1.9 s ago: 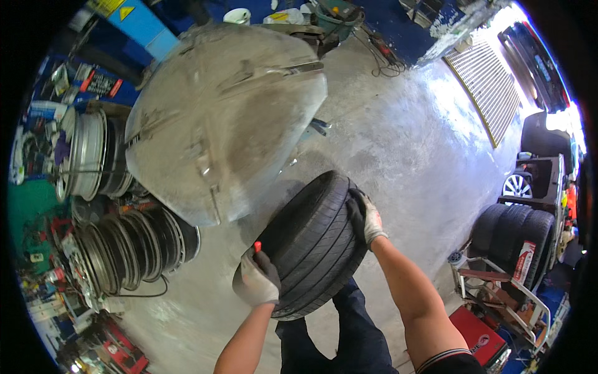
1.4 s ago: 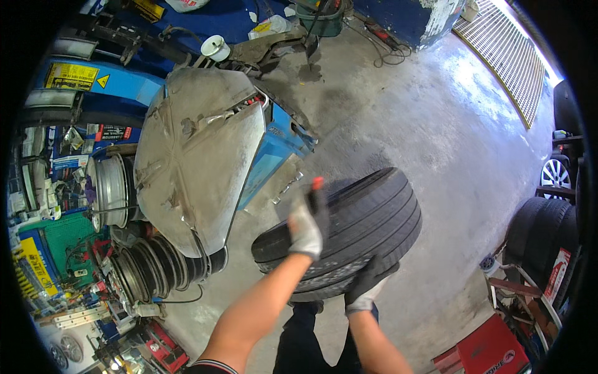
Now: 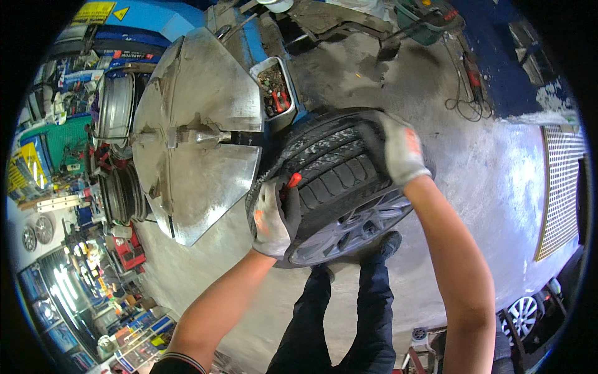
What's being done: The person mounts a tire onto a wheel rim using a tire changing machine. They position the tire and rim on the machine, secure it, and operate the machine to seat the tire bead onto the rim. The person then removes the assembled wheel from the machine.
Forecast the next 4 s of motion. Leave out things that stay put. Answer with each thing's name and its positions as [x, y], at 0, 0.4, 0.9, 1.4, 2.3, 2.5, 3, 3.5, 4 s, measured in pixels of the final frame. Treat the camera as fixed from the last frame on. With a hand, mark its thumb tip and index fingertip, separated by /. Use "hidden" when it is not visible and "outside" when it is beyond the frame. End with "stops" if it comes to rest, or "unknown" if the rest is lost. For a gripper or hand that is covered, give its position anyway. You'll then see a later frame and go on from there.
car wheel with black tire and grey alloy rim: [338, 187] [321, 180] [313, 184] [339, 197] [352, 209] [347, 202] [334, 179] [337, 211] [338, 211]
red-handled valve core tool: [294, 180] [310, 182] [313, 180] [301, 171] [284, 142] [276, 131] [247, 106] [249, 246] [257, 242]
small white tire chalk: hidden hidden hidden hidden hidden [353, 292] [360, 273] [362, 239] [338, 250]
left hand: [293, 197]/[283, 180] [305, 195]/[296, 178] [307, 193]/[296, 176] [301, 180]/[293, 167] [287, 154]/[273, 142] [282, 142]/[268, 130] [254, 115]/[261, 104] [247, 246]/[250, 240] [261, 248]/[264, 239]
right hand: [379, 124]/[372, 113] [284, 105]/[288, 105] [285, 109]/[290, 110] [431, 107]/[431, 94] [336, 285]/[334, 280] [352, 293]/[353, 288] [359, 275]/[359, 270] [362, 242]/[364, 237] [344, 251]/[343, 245]

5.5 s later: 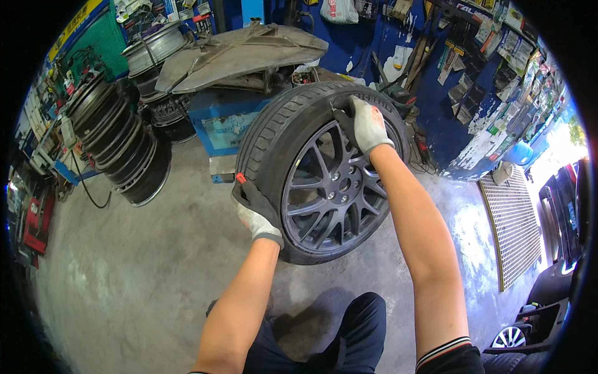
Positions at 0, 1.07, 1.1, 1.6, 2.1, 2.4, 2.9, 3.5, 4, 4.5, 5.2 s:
car wheel with black tire and grey alloy rim: [322, 176] [324, 174] [323, 173] [320, 168] [331, 134] [336, 112] [347, 104] [366, 124] [351, 149] [348, 157] [352, 150]
red-handled valve core tool: [241, 179] [242, 179] [241, 178] [237, 159] [341, 79] [343, 91] [343, 93] [388, 132] [272, 231] [338, 264] [349, 253]
small white tire chalk: [334, 109] [336, 104] [334, 102] [352, 130] [372, 83] hidden hidden hidden hidden hidden hidden
left hand: [246, 182]/[245, 180] [246, 182]/[247, 179] [247, 181]/[248, 179] [240, 163]/[242, 161] [326, 82]/[328, 80] [334, 97]/[330, 90] [329, 95]/[331, 90] [340, 81]/[329, 80] [335, 83]/[322, 83] [333, 82]/[318, 81] [338, 78]/[322, 82]
right hand: [339, 111]/[343, 103] [342, 106]/[344, 99] [340, 104]/[344, 96] [355, 133]/[357, 129] [377, 86]/[379, 86] [336, 89]/[336, 95] [333, 79]/[333, 87] [400, 137]/[395, 138] [280, 238]/[273, 237] [338, 265]/[338, 267] [350, 255]/[350, 257]

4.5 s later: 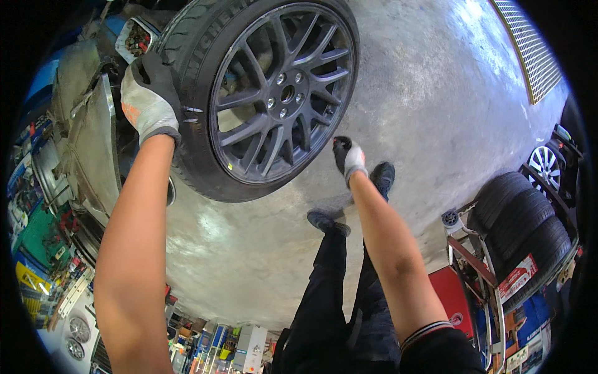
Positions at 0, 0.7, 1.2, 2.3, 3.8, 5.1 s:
car wheel with black tire and grey alloy rim: [262, 93] [259, 89] [258, 89] [254, 85] [252, 68] [249, 76]
red-handled valve core tool: [336, 141] [341, 122] [341, 121] [339, 118] [340, 122] [340, 117]
right hand: [337, 144]/[338, 142] [343, 124]/[345, 123] [342, 123]/[343, 123] [343, 118]/[347, 125] [342, 120]/[349, 119] [340, 118]/[342, 117]

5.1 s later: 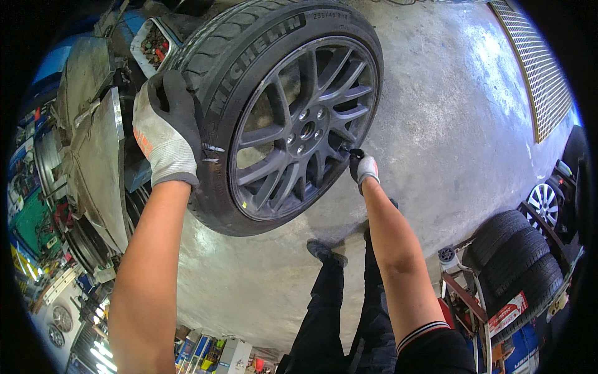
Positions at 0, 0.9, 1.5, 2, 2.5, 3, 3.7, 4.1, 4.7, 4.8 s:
car wheel with black tire and grey alloy rim: [280, 120] [253, 112] [227, 105] [221, 96] [221, 89] [241, 163] [200, 226] stops
left hand: [176, 75]/[170, 79] [182, 86]/[162, 79] [194, 105]/[183, 70] [203, 99]/[197, 79] [214, 96]/[207, 79] [233, 62]/[244, 50] [96, 269]/[95, 267] [91, 261]/[94, 260] stops
right hand: [353, 154]/[354, 153] [356, 153]/[360, 156] [197, 62]/[203, 54] [207, 13]/[206, 17] [187, 20]/[195, 23] [48, 116]/[50, 102] [105, 165]/[100, 147] [117, 171]/[110, 145] [123, 162]/[117, 137] [118, 169]/[111, 142]

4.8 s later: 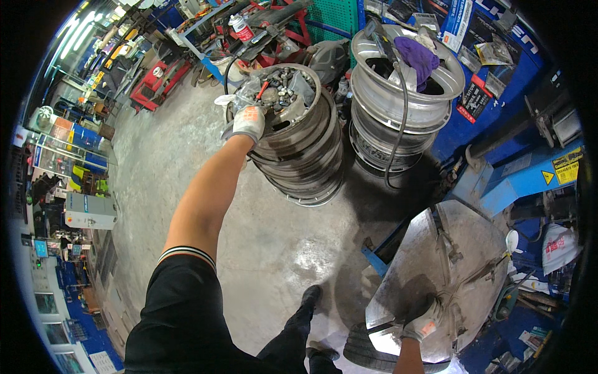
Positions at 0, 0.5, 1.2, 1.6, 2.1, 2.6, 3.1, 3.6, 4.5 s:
car wheel with black tire and grey alloy rim: [371, 352] [371, 352] [371, 352] [371, 352] [409, 353] [415, 369] outside outside [452, 361]
left hand: [259, 114]/[260, 116] [256, 113]/[257, 114] [305, 282]/[309, 275] [365, 338]/[362, 327] [408, 309]/[404, 298] [388, 332]/[378, 328] [378, 373]/[373, 369] [411, 372]/[401, 367] [423, 355]/[422, 345]
right hand: [416, 303]/[433, 297] [417, 305]/[434, 296] [414, 294]/[417, 288] outside/[407, 365] outside outside/[411, 368] outside outside [441, 371]/[452, 366]

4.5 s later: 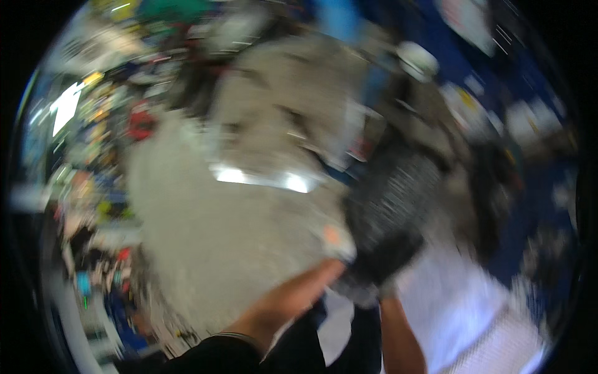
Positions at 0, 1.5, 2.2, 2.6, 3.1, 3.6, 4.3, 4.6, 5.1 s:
car wheel with black tire and grey alloy rim: [388, 215] [392, 243] [391, 245] [384, 229] [388, 213] [394, 209] [429, 195] [435, 187] [434, 183]
left hand: [352, 223]/[347, 210] [340, 216]/[330, 200] [342, 219]/[331, 204] [343, 222]/[330, 202] [346, 217]/[337, 199] [367, 229]/[380, 214] [394, 214]/[392, 191] [397, 185]/[399, 163] [408, 188]/[407, 162]
right hand: [395, 247]/[413, 237] [380, 252]/[404, 251] [378, 246]/[404, 251] [381, 249]/[406, 254] [385, 255]/[408, 248] [409, 244]/[411, 232] [502, 176]/[500, 177] [503, 176]/[500, 177] [495, 169]/[492, 165]

